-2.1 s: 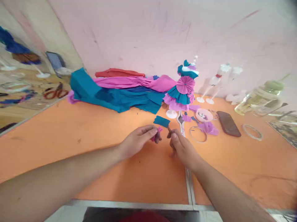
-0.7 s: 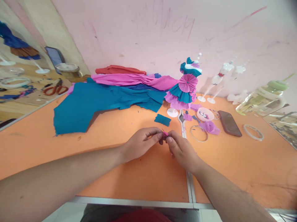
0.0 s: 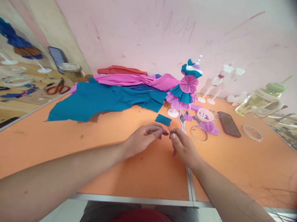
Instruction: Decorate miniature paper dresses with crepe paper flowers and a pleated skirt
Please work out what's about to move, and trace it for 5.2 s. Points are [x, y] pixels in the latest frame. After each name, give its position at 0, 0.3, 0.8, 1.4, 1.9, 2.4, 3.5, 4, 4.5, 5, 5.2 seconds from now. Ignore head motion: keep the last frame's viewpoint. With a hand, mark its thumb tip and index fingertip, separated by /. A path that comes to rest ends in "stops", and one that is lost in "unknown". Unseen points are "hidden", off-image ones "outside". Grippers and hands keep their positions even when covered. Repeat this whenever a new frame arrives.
small pink crepe paper flower: [163, 133] [165, 133] [166, 142] [165, 135] [163, 141] [162, 127] [166, 133] [166, 133] [162, 130] [168, 135] [168, 134]
small thread snips: [170, 131] [175, 132] [176, 134] [177, 135] [175, 139] [166, 135] [168, 135] [167, 135] [173, 136] [176, 141] [176, 141]
left hand: [164, 131]/[166, 135] [165, 130]/[170, 129] [165, 135]/[164, 135] [164, 131]/[162, 133] [164, 139]/[166, 141] [161, 128]/[161, 129] [165, 134]/[166, 133] [165, 134]/[166, 135] [165, 132]/[163, 130] [167, 135]/[164, 136] [167, 135]/[165, 136]
right hand: [169, 135]/[170, 140] [161, 139]/[169, 137] [165, 142]/[171, 139] [168, 136]/[169, 136] [167, 140]/[167, 140] [172, 135]/[167, 145] [169, 135]/[170, 146] [169, 136]/[171, 147] [173, 136]/[175, 134] [164, 140]/[164, 139] [164, 138]/[164, 141]

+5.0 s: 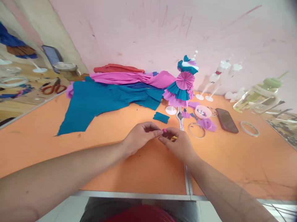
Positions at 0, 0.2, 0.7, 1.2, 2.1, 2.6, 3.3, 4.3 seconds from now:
small pink crepe paper flower: [164, 131] [165, 131] [165, 133] [164, 134] [163, 134] [161, 138] [160, 140] [163, 139]
small thread snips: [172, 138] [172, 137] [174, 138] [174, 136] [172, 136] [170, 136] [171, 138] [167, 134]
left hand: [164, 131]/[161, 132] [164, 131]/[161, 133] [165, 138]/[163, 136] [164, 138]/[162, 134] [164, 135]/[162, 133] [165, 141]/[162, 141] [163, 143]/[162, 144] [163, 140]/[162, 134]
right hand: [160, 137]/[161, 136] [160, 134]/[161, 137] [165, 140]/[166, 143] [166, 139]/[164, 136] [166, 136]/[165, 137] [166, 139]/[165, 140] [162, 137]/[162, 134] [162, 138]/[164, 139]

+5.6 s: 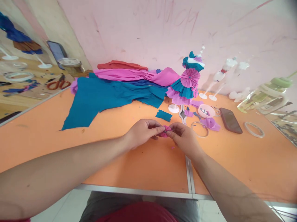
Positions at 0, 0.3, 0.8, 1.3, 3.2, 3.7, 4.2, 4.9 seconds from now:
small pink crepe paper flower: [166, 131] [166, 129] [164, 134] [162, 138] [162, 143] stops
left hand: [167, 128]/[166, 132] [166, 126]/[167, 130] [166, 132]/[163, 135] [164, 134]/[161, 128] [162, 141]/[162, 140] stops
right hand: [167, 130]/[169, 132] [166, 129]/[167, 129] [165, 133]/[167, 130] [166, 140]/[167, 133] [164, 141]/[164, 143] [167, 140]/[163, 142] [167, 143]/[166, 144] [168, 142]/[168, 144]

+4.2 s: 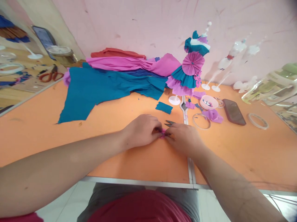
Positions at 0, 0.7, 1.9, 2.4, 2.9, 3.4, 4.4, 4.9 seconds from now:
small pink crepe paper flower: [163, 133] [163, 134] [163, 135] [162, 134] [162, 135] [166, 130] [167, 125] [166, 124]
small thread snips: [170, 124] [169, 124] [170, 124] [169, 123] [169, 123] [178, 126] [182, 124] [180, 124]
left hand: [164, 134]/[161, 133] [163, 134]/[161, 134] [165, 134]/[162, 135] [164, 136]/[163, 134] [164, 136]/[162, 135] [165, 131]/[164, 131] [170, 126]/[167, 126] [169, 129]/[170, 119]
right hand: [168, 135]/[167, 137] [168, 134]/[168, 136] [170, 135]/[167, 135] [168, 135]/[164, 135] [167, 134]/[164, 136] [174, 132]/[166, 118] [172, 120]/[172, 124] [170, 123]/[171, 126]

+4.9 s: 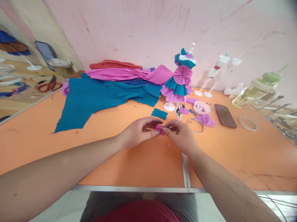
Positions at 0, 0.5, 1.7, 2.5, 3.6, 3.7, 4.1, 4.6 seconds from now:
small pink crepe paper flower: [160, 129] [158, 129] [158, 134] [158, 132] [157, 139] stops
small thread snips: [173, 129] hidden [170, 130] [171, 129] [164, 128] stops
left hand: [162, 134]/[163, 125] [160, 123]/[159, 126] [161, 137]/[163, 119] [159, 134]/[160, 114] [154, 136]/[156, 138] [155, 137]/[156, 139] stops
right hand: [163, 128]/[165, 131] [161, 127]/[163, 129] [162, 130]/[164, 134] [163, 129]/[163, 128] [161, 136]/[160, 139] [162, 138]/[159, 140] [160, 137]/[159, 140] [158, 137]/[159, 139]

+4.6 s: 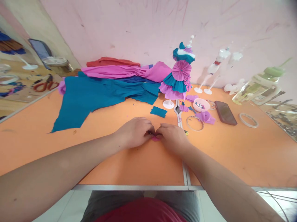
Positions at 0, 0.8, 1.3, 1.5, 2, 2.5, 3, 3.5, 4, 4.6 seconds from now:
small pink crepe paper flower: [155, 138] [157, 129] [159, 129] [160, 128] [157, 127] [158, 128] [158, 128] [159, 126] [159, 127] [160, 125]
small thread snips: [162, 126] [163, 126] [169, 128] [170, 129] hidden hidden hidden hidden hidden hidden
left hand: [156, 135]/[153, 136] [154, 129]/[158, 130] [157, 124]/[156, 122] [161, 128]/[159, 125] [160, 127]/[159, 127] [162, 129]/[158, 131] [162, 128]/[159, 130] [161, 126]/[162, 125] [162, 130]/[160, 130] [161, 131]/[162, 124]
right hand: [158, 135]/[158, 137] [165, 135]/[158, 136] [164, 128]/[164, 129] [161, 129]/[162, 131] [161, 127]/[162, 130] [161, 126]/[161, 130] [158, 129]/[160, 130] [162, 126]/[164, 127] [159, 129]/[158, 129] [163, 123]/[164, 126]

